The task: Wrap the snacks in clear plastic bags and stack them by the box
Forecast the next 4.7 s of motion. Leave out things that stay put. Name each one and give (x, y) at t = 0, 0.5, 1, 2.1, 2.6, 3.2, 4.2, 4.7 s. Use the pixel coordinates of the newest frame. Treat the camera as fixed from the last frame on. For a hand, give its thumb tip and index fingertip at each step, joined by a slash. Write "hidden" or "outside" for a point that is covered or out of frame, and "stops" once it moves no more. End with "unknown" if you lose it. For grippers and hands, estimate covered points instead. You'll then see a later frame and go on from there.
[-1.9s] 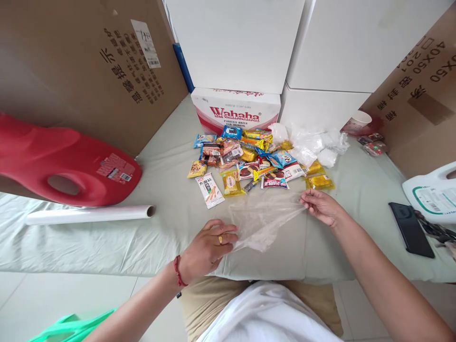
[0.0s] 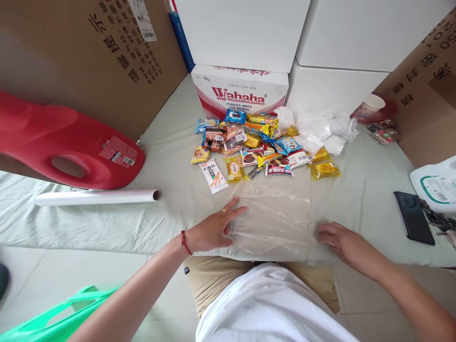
clear plastic sheet: (272, 219) (273, 213) (278, 217) (274, 213) (261, 223) (263, 217) stops
dark snack packet with white edges: (235, 140) (235, 140) (235, 140) (235, 140) (235, 140) (231, 135) (246, 218) (247, 208)
left hand: (230, 241)/(247, 209) (231, 226)/(242, 199) (247, 212)/(247, 207) (238, 218)/(237, 199) (238, 204)/(237, 188) (239, 205)/(237, 187) (234, 202)/(237, 187) (235, 202)/(236, 187)
right hand: (329, 239)/(318, 245) (252, 260)/(246, 257) (254, 267)/(239, 265) (232, 209)/(225, 196) (276, 195)/(271, 188) (240, 132)/(239, 133) (252, 228)/(241, 215) (255, 218)/(246, 204)

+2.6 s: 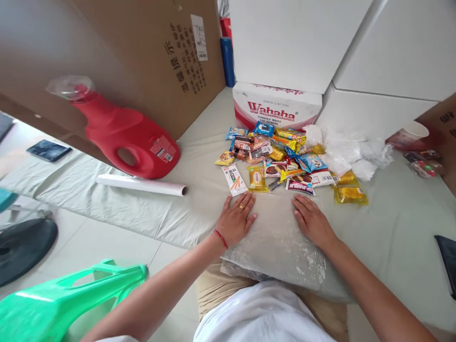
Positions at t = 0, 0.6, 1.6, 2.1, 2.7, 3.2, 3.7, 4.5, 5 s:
dark snack packet with white edges: (261, 150) (259, 146) (263, 229) (265, 220) (273, 219) stops
blue snack packet: hidden hidden hidden hidden hidden hidden (297, 162) (297, 162) (302, 145)
narrow yellow snack bar: hidden hidden hidden hidden hidden (305, 142) (309, 168) stops
right hand: (294, 212)/(289, 203) (269, 144)/(266, 145) (266, 241)/(257, 224) (271, 230)/(263, 215) (294, 178)/(292, 172) (324, 147)/(327, 133) (321, 161)/(318, 162) (304, 142)/(302, 140) (306, 147)/(302, 140)

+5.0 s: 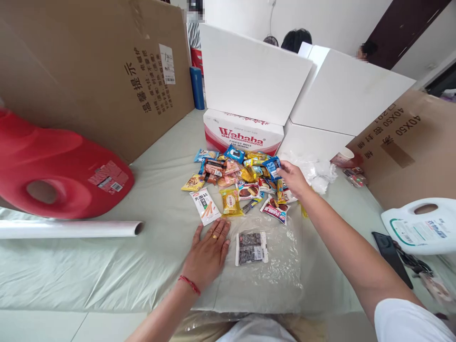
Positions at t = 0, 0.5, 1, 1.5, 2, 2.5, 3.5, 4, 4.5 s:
clear plastic sheet: (261, 258) (261, 258) (261, 258) (257, 262) (254, 264) (252, 248) (264, 247) (253, 244) (250, 243)
blue snack packet: (272, 168) (253, 243) (250, 248) (254, 249) (254, 249) (254, 249) (258, 248) (254, 248) (254, 248)
left hand: (228, 241)/(233, 223) (229, 241)/(233, 222) (228, 240)/(231, 221) (218, 245)/(225, 230) (199, 310)/(227, 276) (219, 246)/(214, 261) (254, 243)/(258, 233) (231, 230)/(240, 222) (218, 245)/(210, 251)
right hand: (275, 169)/(271, 163) (257, 237)/(253, 231) (252, 259)/(247, 238) (276, 315)/(271, 291) (285, 266)/(278, 268) (281, 238)/(280, 241) (256, 216)/(255, 219) (252, 234)/(248, 227) (254, 226)/(254, 230)

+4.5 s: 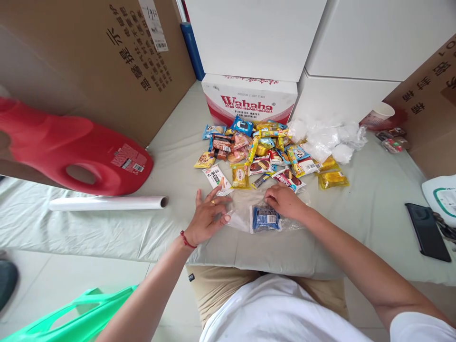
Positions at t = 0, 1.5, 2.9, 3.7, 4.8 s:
clear plastic sheet: (262, 215) (277, 218) (253, 224) (251, 225) (266, 222)
blue snack packet: (266, 219) (266, 218) (258, 223) stops
left hand: (230, 216)/(224, 221) (255, 216)/(267, 207) (230, 212)/(227, 196) (212, 219)/(214, 223) (260, 224)/(246, 214)
right hand: (266, 199)/(266, 202) (267, 191)/(268, 193) (266, 227)/(248, 225) (259, 242)/(250, 229) (285, 218)/(285, 217)

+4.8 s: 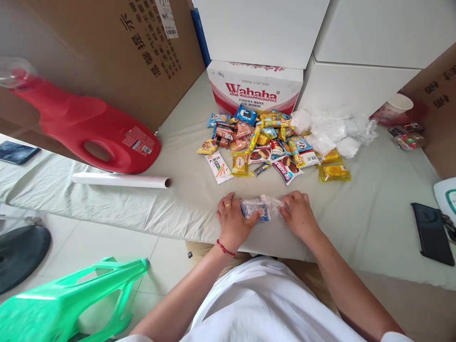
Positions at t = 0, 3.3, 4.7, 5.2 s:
clear plastic sheet: (261, 208) hidden (369, 129) (363, 128)
blue snack packet: (255, 210) hidden (369, 128) (363, 128)
left hand: (255, 211)/(242, 200) (214, 207)/(214, 207) unknown
right hand: (280, 207)/(280, 206) (369, 126)/(372, 124) (374, 129)/(377, 122) (366, 125)/(364, 122)

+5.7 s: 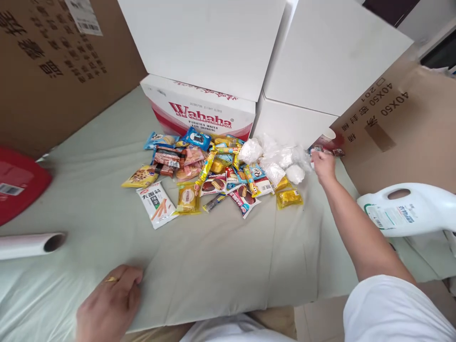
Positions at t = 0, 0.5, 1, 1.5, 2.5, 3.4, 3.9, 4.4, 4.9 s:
clear plastic sheet: hidden (278, 169) (229, 230) (230, 221) (229, 210) (206, 233) (218, 227) (219, 247) (228, 247)
left hand: (129, 283)/(137, 284) (130, 281)/(138, 285) (185, 250)/(205, 242) (209, 222)/(208, 223) (221, 229)/(225, 233) (199, 227)/(200, 229) (200, 234)/(209, 226) (203, 245)/(204, 244) (207, 246)/(203, 240)
right hand: (306, 154)/(303, 163) (280, 174)/(284, 177) (235, 220)/(241, 219) (241, 211)/(245, 212) (241, 213)/(242, 212) (215, 249)/(216, 230) (218, 237)/(219, 243) (246, 233)/(247, 238) (241, 236)/(238, 240)

